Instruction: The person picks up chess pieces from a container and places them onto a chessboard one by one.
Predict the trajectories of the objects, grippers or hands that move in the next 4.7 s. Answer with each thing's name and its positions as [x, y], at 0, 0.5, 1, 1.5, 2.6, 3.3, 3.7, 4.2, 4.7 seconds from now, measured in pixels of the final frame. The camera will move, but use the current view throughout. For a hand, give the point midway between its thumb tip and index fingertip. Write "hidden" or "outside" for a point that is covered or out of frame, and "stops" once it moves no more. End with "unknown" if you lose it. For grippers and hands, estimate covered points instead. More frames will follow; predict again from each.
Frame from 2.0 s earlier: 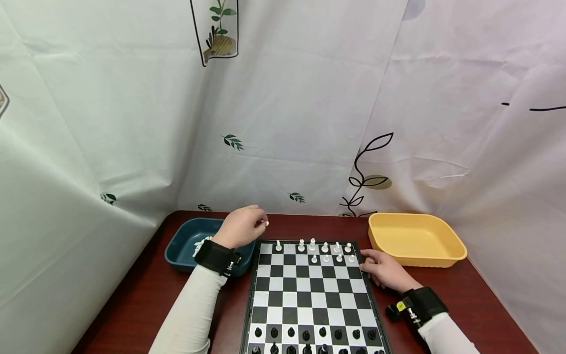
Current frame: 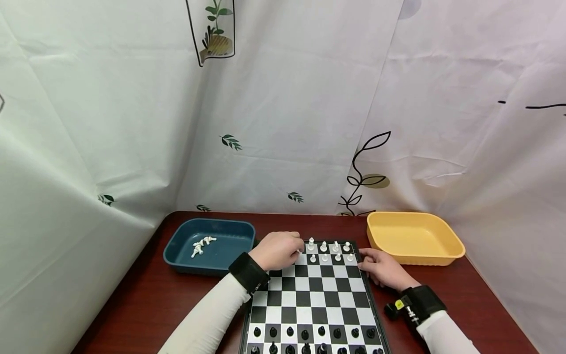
left hand: [302, 255] [303, 258] [303, 260] [305, 260] [289, 239] [252, 221] [238, 222] [212, 230] [204, 236]

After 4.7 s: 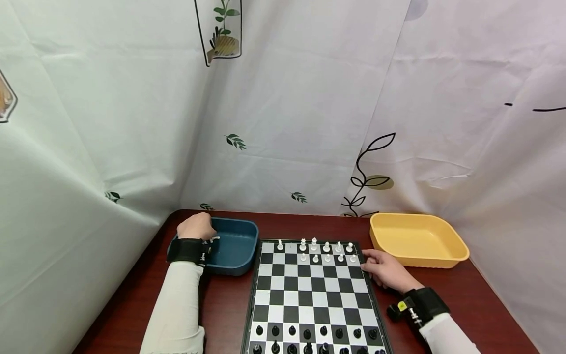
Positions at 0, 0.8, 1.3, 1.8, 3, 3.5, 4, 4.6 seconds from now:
white chess pawn: hidden hidden hidden hidden hidden [218, 212] [238, 210] [259, 220]
left hand: [208, 234] [207, 242] [206, 239] [206, 238] [204, 231] [218, 214] [237, 210] [263, 220]

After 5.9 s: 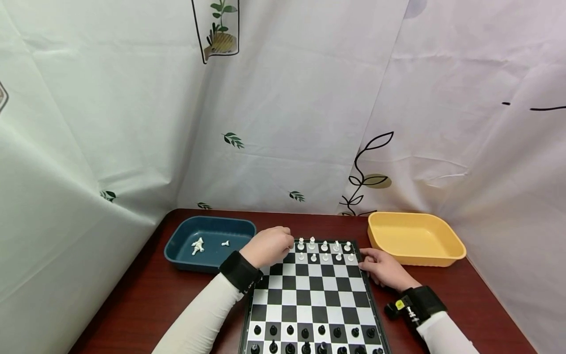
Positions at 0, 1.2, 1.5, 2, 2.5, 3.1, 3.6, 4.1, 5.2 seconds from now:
left hand: [292, 251] [292, 258] [292, 259] [289, 244] [255, 221] [225, 222] [212, 233] [214, 242] [210, 239]

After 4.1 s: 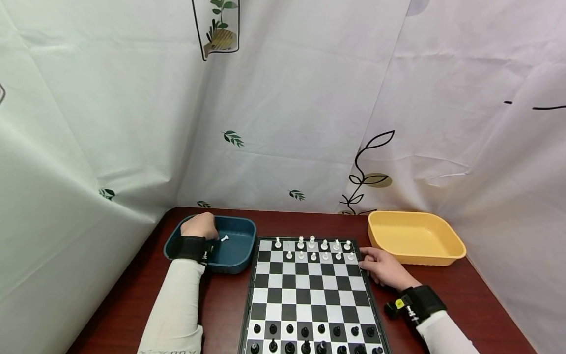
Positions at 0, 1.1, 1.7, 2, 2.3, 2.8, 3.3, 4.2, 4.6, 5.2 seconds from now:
white chess pawn: [225, 238] [225, 238] [225, 238] [225, 238] [225, 238] [228, 237] [232, 234] [246, 220] [255, 221] [267, 227]
left hand: [214, 240] [209, 238] [204, 239] [214, 241] [224, 241] [226, 244] [230, 239] [246, 224] [256, 224] [268, 229]

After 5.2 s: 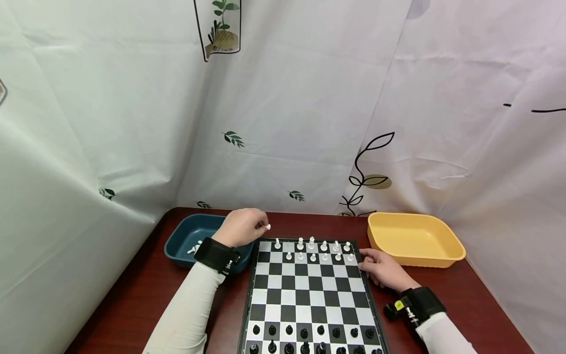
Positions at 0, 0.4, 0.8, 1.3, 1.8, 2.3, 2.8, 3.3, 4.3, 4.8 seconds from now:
white chess pawn: [267, 227] [273, 232] [276, 236] [278, 245] [278, 252] stops
left hand: [268, 230] [274, 234] [277, 237] [278, 244] [278, 252] [278, 256] [275, 254] [278, 256] [225, 219] [206, 226]

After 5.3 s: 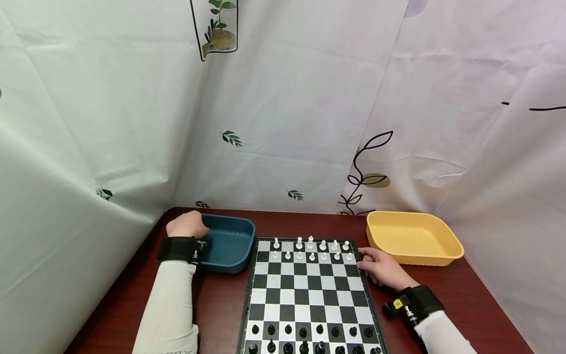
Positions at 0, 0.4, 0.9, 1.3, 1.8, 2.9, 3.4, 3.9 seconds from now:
left hand: [202, 234] [200, 241] [201, 242] [203, 244] [203, 241] [201, 230] [202, 222] [207, 219]

